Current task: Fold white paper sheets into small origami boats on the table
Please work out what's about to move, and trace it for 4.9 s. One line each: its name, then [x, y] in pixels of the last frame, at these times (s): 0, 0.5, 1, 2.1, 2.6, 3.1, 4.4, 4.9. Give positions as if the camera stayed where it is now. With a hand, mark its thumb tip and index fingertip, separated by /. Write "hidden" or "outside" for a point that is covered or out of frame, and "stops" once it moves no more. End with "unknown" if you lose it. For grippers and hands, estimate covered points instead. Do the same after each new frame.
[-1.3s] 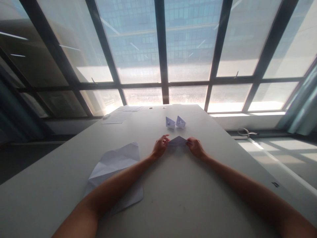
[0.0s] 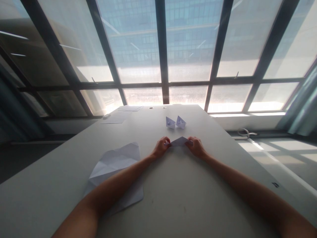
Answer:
right hand: [186, 143]/[186, 142] [189, 140]/[188, 141] [188, 141]/[188, 142] [188, 141]/[188, 142] [188, 141]/[188, 143] [187, 141]/[188, 143] [192, 144]/[192, 144] [189, 148]/[187, 144]

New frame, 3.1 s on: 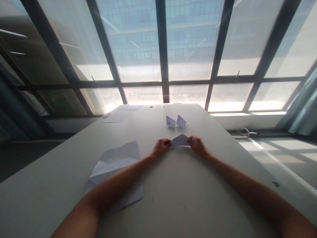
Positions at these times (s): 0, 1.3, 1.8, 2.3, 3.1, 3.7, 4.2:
left hand: [172, 143]/[173, 144] [170, 142]/[171, 142] [169, 142]/[170, 142] [169, 142]/[170, 142] [170, 141]/[171, 141] [171, 141]/[172, 141] [175, 150]/[178, 149]
right hand: [188, 140]/[188, 142] [192, 143]/[192, 143] [189, 147]/[187, 144] [190, 143]/[190, 144] [193, 135]/[197, 134] [191, 136]/[190, 138] [193, 140]/[192, 139]

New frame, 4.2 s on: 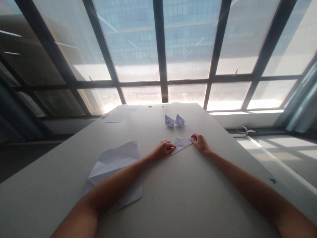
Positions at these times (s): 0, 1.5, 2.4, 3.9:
white paper folded into a triangle: [181, 144] [178, 151] stops
left hand: [174, 149]/[177, 148] [178, 154]/[183, 148] stops
right hand: [192, 139]/[191, 138] [178, 148]/[178, 137] [179, 149]/[180, 139] [180, 144]/[184, 137]

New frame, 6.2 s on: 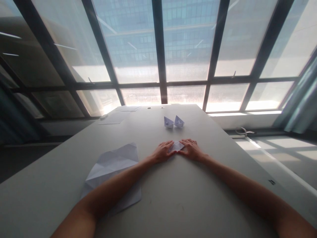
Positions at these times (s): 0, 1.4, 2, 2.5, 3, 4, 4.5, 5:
right hand: [178, 151]/[179, 142] [181, 148]/[180, 141] [182, 143]/[181, 134] [182, 141]/[177, 138] [177, 154]/[171, 144] [178, 150]/[176, 142] [186, 142]/[184, 136] [176, 154]/[173, 144]

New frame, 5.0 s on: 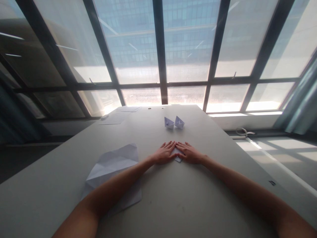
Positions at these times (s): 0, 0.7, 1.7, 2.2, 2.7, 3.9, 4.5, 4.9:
left hand: [178, 154]/[178, 143] [172, 148]/[173, 142] [173, 152]/[179, 148] [171, 155]/[179, 148] [172, 156]/[180, 148] [170, 145]/[171, 140] [177, 155]/[179, 144] [176, 154]/[175, 144]
right hand: [177, 155]/[173, 144] [177, 154]/[174, 144] [180, 150]/[179, 142] [180, 150]/[179, 143] [180, 151]/[177, 146] [183, 145]/[181, 141] [175, 154]/[175, 144] [179, 151]/[180, 143]

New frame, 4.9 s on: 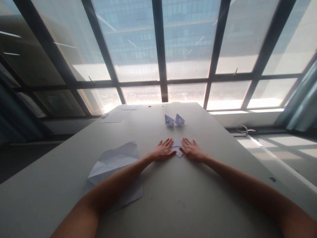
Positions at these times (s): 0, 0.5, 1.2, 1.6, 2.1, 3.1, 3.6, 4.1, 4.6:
left hand: [177, 152]/[175, 142] [174, 147]/[170, 138] [177, 151]/[178, 142] [178, 154]/[178, 141] [176, 148]/[177, 144] [177, 153]/[180, 142] [177, 153]/[175, 142] [178, 153]/[182, 143] [177, 150]/[178, 141]

